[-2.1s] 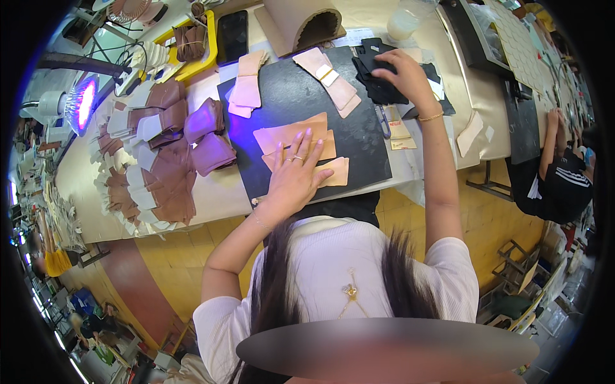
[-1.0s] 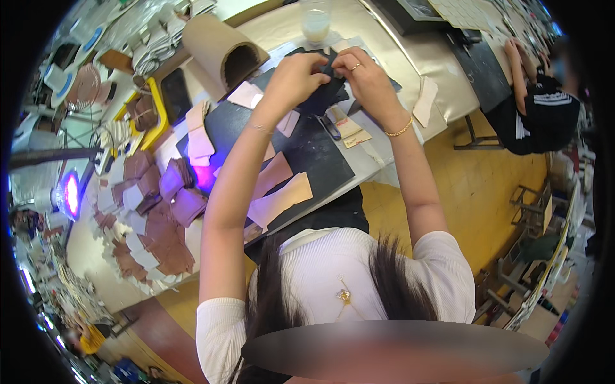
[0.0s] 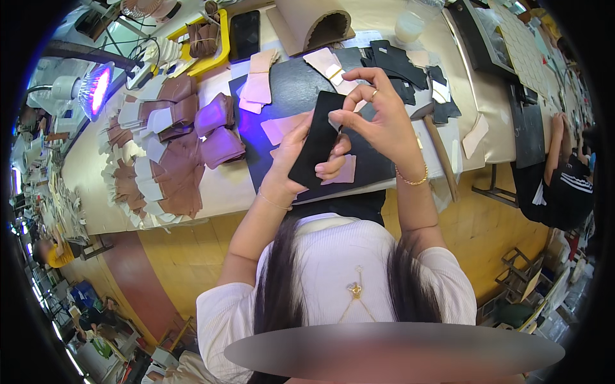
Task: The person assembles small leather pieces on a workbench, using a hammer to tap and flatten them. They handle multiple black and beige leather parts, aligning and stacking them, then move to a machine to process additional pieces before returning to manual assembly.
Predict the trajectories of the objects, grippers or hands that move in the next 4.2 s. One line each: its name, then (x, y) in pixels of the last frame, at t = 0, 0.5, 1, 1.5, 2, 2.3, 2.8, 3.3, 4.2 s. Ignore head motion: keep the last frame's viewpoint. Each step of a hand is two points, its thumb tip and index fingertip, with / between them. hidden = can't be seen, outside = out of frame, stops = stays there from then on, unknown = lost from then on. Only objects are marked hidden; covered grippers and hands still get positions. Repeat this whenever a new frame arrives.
black leather piece with label: (318, 139) (328, 154) (326, 145) (328, 153) (322, 135) (325, 150) (327, 182) (400, 130) (421, 119)
small grey label: (335, 120) (342, 133) (339, 132) (335, 132) (291, 125) (300, 159) (304, 188) (371, 126) (391, 112)
beige leather piece: (325, 146) (325, 146) (325, 146) (325, 146) (325, 146) (325, 146) (325, 146) (302, 153) (322, 144)
left hand: (311, 110)/(339, 129) (322, 119)/(344, 158) (335, 138)/(349, 150) (331, 139)/(330, 140) (292, 114)/(290, 111) (286, 151)/(286, 159) (288, 183)/(290, 192) (350, 151)/(347, 139) (298, 151)/(289, 152)
right hand: (333, 119)/(350, 115) (328, 145)/(332, 104) (334, 133)/(341, 124) (344, 122)/(345, 119) (344, 157)/(347, 149) (361, 145)/(365, 146) (360, 170)/(365, 169) (427, 138)/(429, 132) (448, 125)/(452, 115)

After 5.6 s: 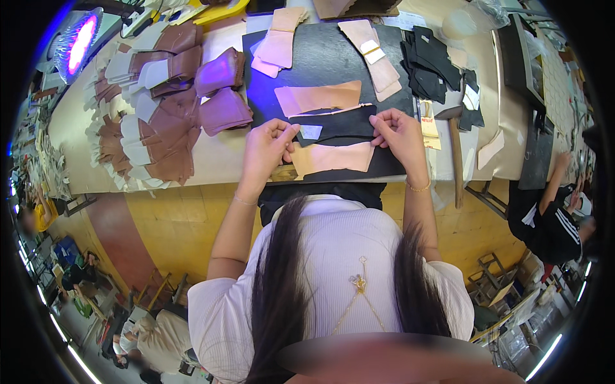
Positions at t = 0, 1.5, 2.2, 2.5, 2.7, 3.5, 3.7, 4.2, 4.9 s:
wooden-handled hammer: (456, 152) (456, 152) (456, 152) (456, 152) (456, 152) (456, 152) (456, 152) (461, 153) (377, 159)
left hand: (297, 126)/(294, 136) (295, 147)/(292, 137) (295, 125)/(285, 126) (293, 121)/(283, 121) (292, 121)/(282, 118) (293, 119)/(282, 114) (304, 135)/(295, 114) (324, 163)/(317, 125) (311, 170)/(310, 161)
right hand: (372, 117)/(374, 124) (332, 143)/(324, 117) (338, 151)/(329, 124) (321, 152)/(316, 118) (303, 163)/(299, 118) (368, 151)/(383, 109) (427, 134)/(447, 114) (460, 144)/(467, 131) (371, 158)/(350, 132)

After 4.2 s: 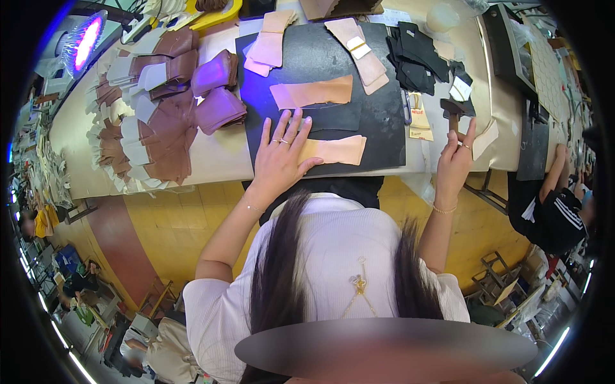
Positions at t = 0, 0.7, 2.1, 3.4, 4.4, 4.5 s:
wooden-handled hammer: (454, 142) (369, 149) (339, 126) (402, 139) (370, 150) (360, 148)
left hand: (318, 159)/(309, 121) (305, 166)/(303, 157) (307, 155)/(303, 137) (322, 143)/(324, 123) (292, 123)/(288, 108) (295, 123)/(291, 108)
right hand: (452, 134)/(458, 121) (363, 151)/(340, 125) (329, 127)/(306, 99) (388, 135)/(387, 109) (362, 148)/(347, 119) (357, 146)/(340, 117)

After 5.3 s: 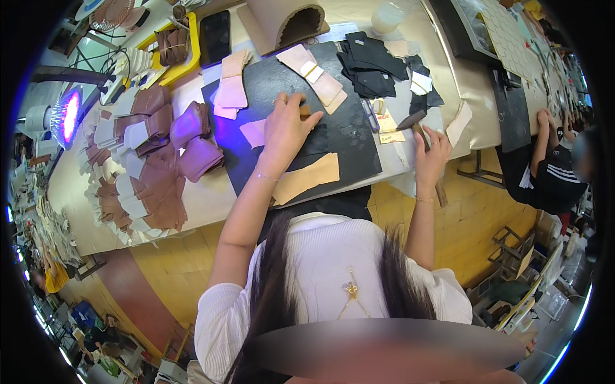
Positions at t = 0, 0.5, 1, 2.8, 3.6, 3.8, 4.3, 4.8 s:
beige leather piece: (275, 125) (307, 107) (283, 120) (294, 122) stops
black leather piece: hidden hidden (387, 58) (355, 153) stops
black leather piece: hidden hidden hidden (367, 81) (373, 152) (359, 152) stops
black leather piece: hidden hidden hidden (369, 51) (376, 54) (383, 58) (372, 67) (313, 116)
left hand: (312, 115)/(303, 103) (303, 128)/(291, 107) (256, 135)/(264, 99) (354, 97)/(353, 80) (356, 63)/(354, 59) (360, 52)/(361, 45) (356, 38)/(354, 19) (271, 119)/(268, 110)
right hand: (417, 133)/(425, 124) (362, 60)/(365, 51) (384, 44)/(385, 40) (368, 65)/(366, 61) (382, 122)/(388, 110) (385, 111)/(402, 85) (376, 76)/(376, 66) (351, 104)/(354, 98)

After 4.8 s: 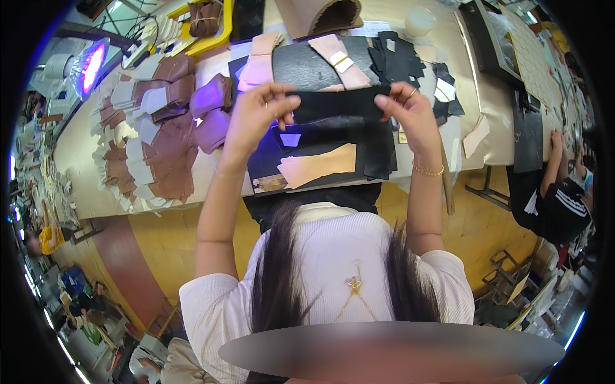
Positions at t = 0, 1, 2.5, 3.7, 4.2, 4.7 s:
wooden-handled hammer: (444, 165) (444, 165) (444, 165) (442, 160) (415, 145) (374, 134)
black leather piece: (338, 104) (310, 107) (305, 111) (305, 105) stops
left hand: (296, 100)/(294, 92) (281, 107)/(277, 114) (272, 113)/(266, 119) (309, 134)/(298, 108) (319, 138)/(311, 111) (292, 146)/(281, 127)
right hand: (376, 98)/(380, 93) (342, 96)/(348, 102) (335, 101)/(345, 103) (426, 127)/(433, 111) (400, 130)/(401, 108) (351, 130)/(339, 102)

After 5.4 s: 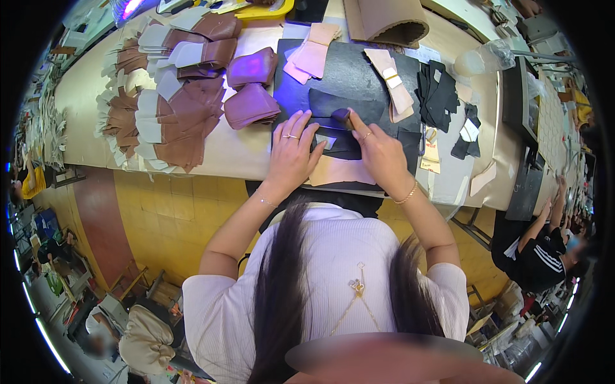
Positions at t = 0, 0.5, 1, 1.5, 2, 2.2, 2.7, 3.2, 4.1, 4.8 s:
wooden-handled hammer: (372, 147) (351, 139) (346, 117) (368, 123) (408, 133) (418, 135) (417, 151) (401, 129) (386, 135) (448, 195)
left hand: (322, 144)/(315, 125) (318, 140)/(310, 128) (326, 144)/(322, 119) (327, 144)/(322, 118) (325, 143)/(322, 117) (330, 137)/(328, 116) unknown
right hand: (359, 136)/(353, 107) (344, 131)/(329, 99) (336, 105)/(324, 73) (357, 108)/(350, 80) (398, 120)/(397, 96) (399, 121)/(404, 98) (398, 141)/(404, 118) (382, 118)/(382, 92) (376, 123)/(375, 101) (445, 177)/(454, 172)

